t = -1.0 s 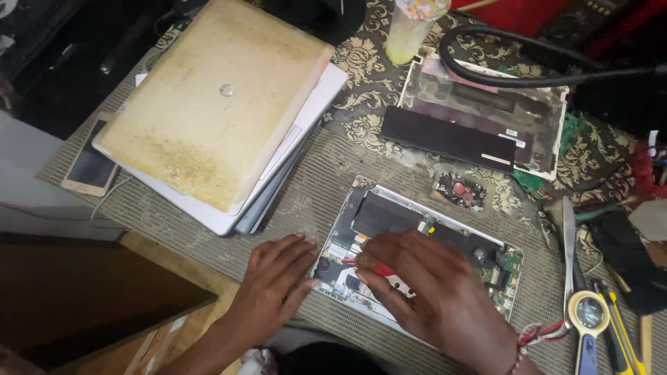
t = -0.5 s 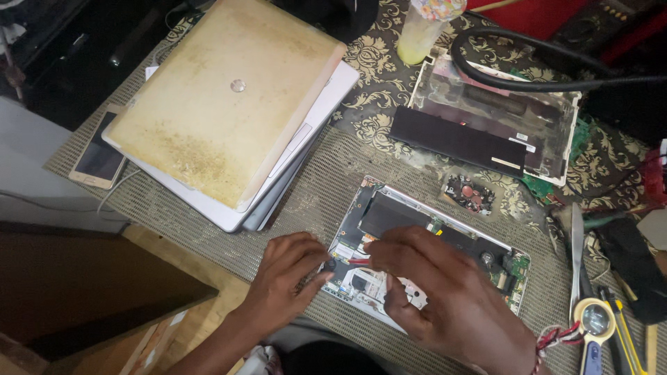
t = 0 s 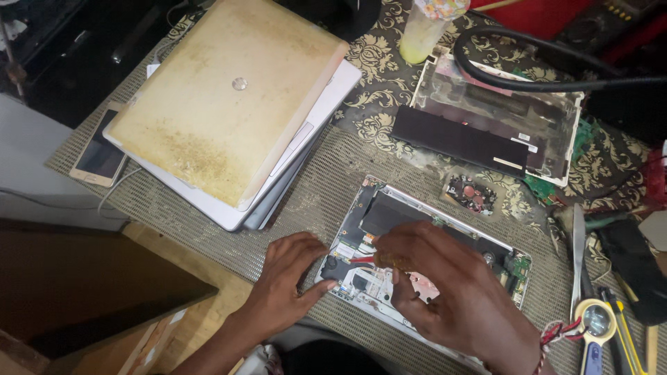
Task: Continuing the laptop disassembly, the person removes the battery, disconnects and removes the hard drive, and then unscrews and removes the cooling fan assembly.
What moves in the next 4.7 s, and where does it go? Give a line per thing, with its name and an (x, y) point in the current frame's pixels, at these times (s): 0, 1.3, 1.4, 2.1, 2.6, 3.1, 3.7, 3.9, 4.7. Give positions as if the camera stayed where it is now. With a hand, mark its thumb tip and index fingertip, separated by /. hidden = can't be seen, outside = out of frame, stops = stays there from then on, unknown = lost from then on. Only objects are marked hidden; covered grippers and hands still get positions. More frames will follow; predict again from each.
red-shafted screwdriver with brown handle: (381, 260) (384, 256) (384, 256) (391, 255) (411, 248) (400, 242) (400, 227) (404, 224) (502, 227)
left hand: (335, 285)/(330, 253) (340, 271)/(330, 254) (337, 266)/(331, 255) (334, 263)/(333, 259) (333, 264)/(336, 259) (335, 264)/(336, 261) (336, 264)/(336, 263) (335, 264)/(336, 261) (344, 261)/(347, 255)
right hand: (400, 272)/(374, 256) (378, 263)/(388, 247) (381, 259)/(396, 253) (389, 257)/(397, 246) (437, 244)/(446, 227) (417, 236)/(426, 217) (422, 208)/(427, 199) (434, 208)/(437, 199) (556, 246)/(567, 235)

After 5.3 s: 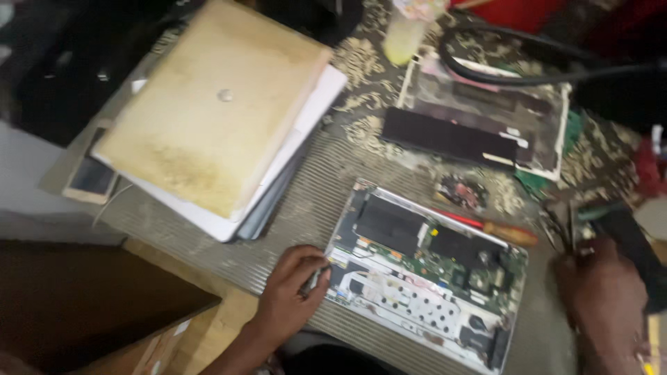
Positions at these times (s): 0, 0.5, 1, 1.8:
silver table knife: (597, 259) (619, 258) (546, 245) (408, 220)
right hand: (565, 258)/(585, 249) (604, 257)/(632, 229) (648, 233)/(648, 218) (382, 227)/(376, 227)

